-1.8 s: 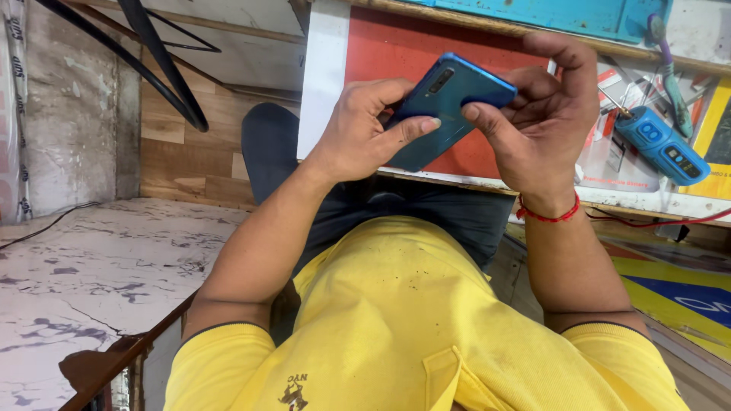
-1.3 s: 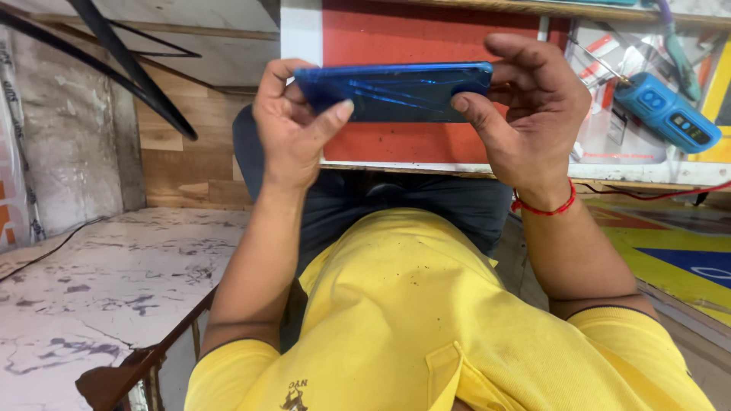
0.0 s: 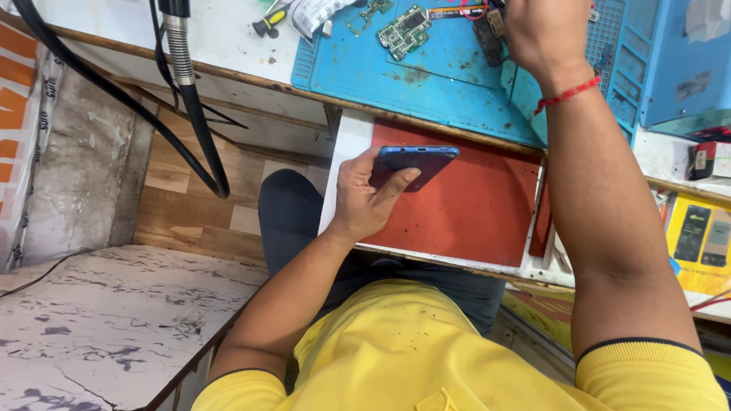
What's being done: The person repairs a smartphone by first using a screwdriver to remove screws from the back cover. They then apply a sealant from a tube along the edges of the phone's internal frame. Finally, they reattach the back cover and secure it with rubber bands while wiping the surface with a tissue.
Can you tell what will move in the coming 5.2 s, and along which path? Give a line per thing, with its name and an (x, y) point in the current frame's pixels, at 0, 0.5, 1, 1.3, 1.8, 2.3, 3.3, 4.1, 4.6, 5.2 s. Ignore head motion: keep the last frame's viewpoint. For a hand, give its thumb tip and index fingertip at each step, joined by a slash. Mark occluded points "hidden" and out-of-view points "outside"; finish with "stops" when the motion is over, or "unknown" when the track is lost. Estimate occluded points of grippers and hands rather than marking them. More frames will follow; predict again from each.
blue smartphone: (416, 167) (465, 238) (401, 267) (341, 229) (451, 254) (431, 263) (430, 259) (428, 283) (423, 283) (425, 238)
yellow rubber band: hidden hidden (480, 258) (456, 283) (460, 247) (451, 244) (452, 229) (463, 269) (462, 271) (443, 197)
left hand: (414, 174)/(412, 163) (464, 237)/(470, 205) (410, 263)/(410, 248) (356, 216)/(364, 203) (437, 267)/(436, 248) (441, 251)/(452, 235) (440, 245)/(446, 239) (448, 286)/(429, 217) (440, 287)/(425, 183) (435, 221)/(431, 166)

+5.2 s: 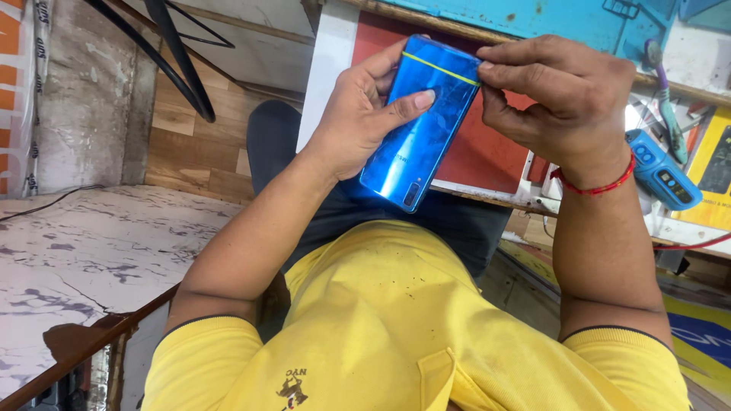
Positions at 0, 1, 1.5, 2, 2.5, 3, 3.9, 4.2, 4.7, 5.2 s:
blue smartphone: (420, 123) (425, 92) (387, 25) (393, 50) (443, 118) (463, 138) (460, 162) (456, 166) (433, 161) (374, 132)
yellow rubber band: (441, 69) (418, 124) (396, 83) (395, 109) (427, 177) (442, 185) (440, 225) (437, 229) (397, 220) (340, 188)
pink rubber band: hidden hidden hidden outside hidden hidden hidden hidden (522, 143) (488, 159)
left hand: (431, 99)/(430, 42) (421, 105)/(425, 81) (387, 25)/(393, 13) (386, 37)/(396, 29) (438, 103)/(453, 89) (456, 138)/(463, 126) (450, 146)/(463, 119) (450, 151)/(464, 114) (428, 140)/(446, 127) (377, 104)/(391, 104)
right hand: (486, 79)/(486, 73) (444, 37)/outside unknown

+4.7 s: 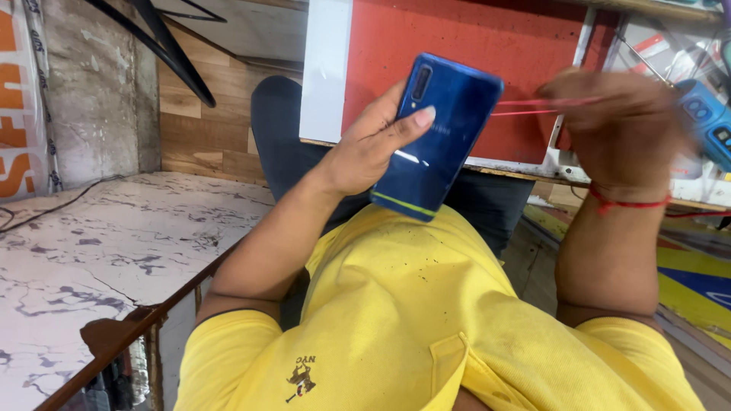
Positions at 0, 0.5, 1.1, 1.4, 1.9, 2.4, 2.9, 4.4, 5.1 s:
blue smartphone: (437, 137) (370, 111) (440, 159) (413, 132) (428, 107) (425, 98) (347, 58) (341, 36) (425, 102)
yellow rubber band: (403, 204) (339, 176) (364, 205) (373, 195) (398, 157) (420, 145) (366, 120) outside (414, 41)
pink rubber band: (537, 106) (497, 132) (456, 155) (437, 102) (405, 77) (372, 53) (341, 29) (366, 91) (437, 160)
left hand: (429, 115)/(449, 97) (369, 80)/(386, 77) (438, 160)/(445, 144) (418, 104)/(436, 99) (415, 62)/(435, 75) (409, 49)/(421, 55) (315, 41)/(312, 19) (346, 53)/(355, 38) (425, 127)/(443, 111)
right hand: (616, 90)/(559, 109) (706, 284)/(653, 266) (479, 156)/(482, 124) (468, 122)/(465, 74) (514, 64)/(522, 64) (460, 50)/(463, 39) (377, 94)/(376, 40) outside (486, 79)/(492, 70)

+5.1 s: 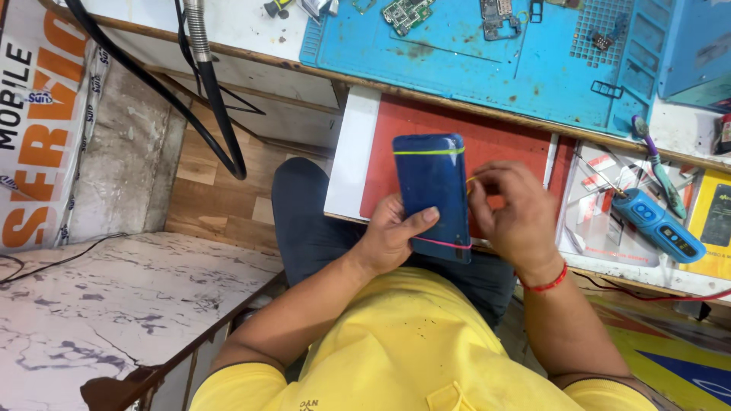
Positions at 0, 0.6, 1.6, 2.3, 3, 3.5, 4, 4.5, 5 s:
blue smartphone: (434, 196) (415, 189) (456, 173) (417, 142) (447, 144) (439, 163) (428, 156) (445, 164) (457, 161)
yellow rubber band: (428, 152) (446, 159) (454, 177) (419, 112) (458, 100) (422, 121) (411, 120) (431, 123) (459, 150)
pink rubber band: (442, 243) (382, 233) hidden (413, 183) (432, 195) (449, 202) (440, 197) (452, 203) (454, 197)
yellow rubber band: (471, 183) (434, 237) hidden (423, 152) (447, 151) (437, 162) (430, 156) (454, 158) (448, 179)
white tissue: hidden hidden hidden hidden hidden hidden (372, 70) (477, 176) (470, 196)
left hand: (434, 217)/(448, 205) (401, 206)/(398, 189) (439, 183)/(442, 159) (398, 138)/(407, 117) (428, 147)/(414, 137) outside (366, 76)/(360, 65) (447, 169)/(412, 120) (462, 168)/(444, 136)
right hand: (483, 184)/(488, 179) (542, 350)/(510, 303) (465, 180)/(476, 141) (443, 158)/(448, 149) (459, 154)/(451, 139) (454, 154)/(462, 136) (437, 170)/(461, 131) (484, 185)/(489, 181) (483, 188)/(492, 183)

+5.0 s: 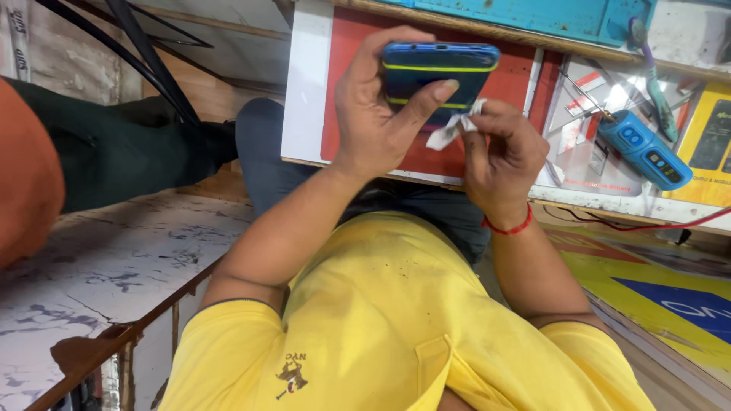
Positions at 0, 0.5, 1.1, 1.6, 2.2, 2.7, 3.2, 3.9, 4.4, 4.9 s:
blue smartphone: (436, 82) (434, 112) (395, 131) (387, 111) (377, 84) (384, 92) (391, 90) (452, 72) (449, 83) (409, 89)
yellow rubber band: (439, 69) (438, 49) (403, 57) (378, 46) hidden hidden hidden hidden hidden (403, 27)
pink rubber band: (434, 126) (428, 169) (377, 193) (375, 174) (399, 120) (394, 109) (412, 137) (432, 168) (427, 158) (422, 147)
yellow rubber band: (427, 104) (443, 119) (393, 130) (391, 109) (364, 61) (344, 73) (397, 97) hidden hidden (421, 96)
white tissue: (453, 128) (499, 110) (409, 145) (411, 166) (408, 151) (409, 129) (394, 139) (432, 76) (406, 108) (480, 61)
left hand: (442, 90)/(421, 53) (442, 78)/(427, 40) (395, 83)/(411, 69) (384, 66)/(387, 48) (317, 41)/(384, 44) (325, 46)/(393, 55) (336, 68)/(406, 70) (427, 115)/(447, 91) (421, 168)/(432, 89) (393, 79)/(423, 75)
right hand: (467, 118)/(477, 112) (513, 99)/(519, 88) (454, 143)/(423, 134) (435, 156)/(413, 156) (417, 145)/(411, 149) (410, 136)/(403, 130) (398, 140)/(394, 129) (441, 89)/(449, 90) (435, 112)/(425, 108) (463, 118)/(474, 74)

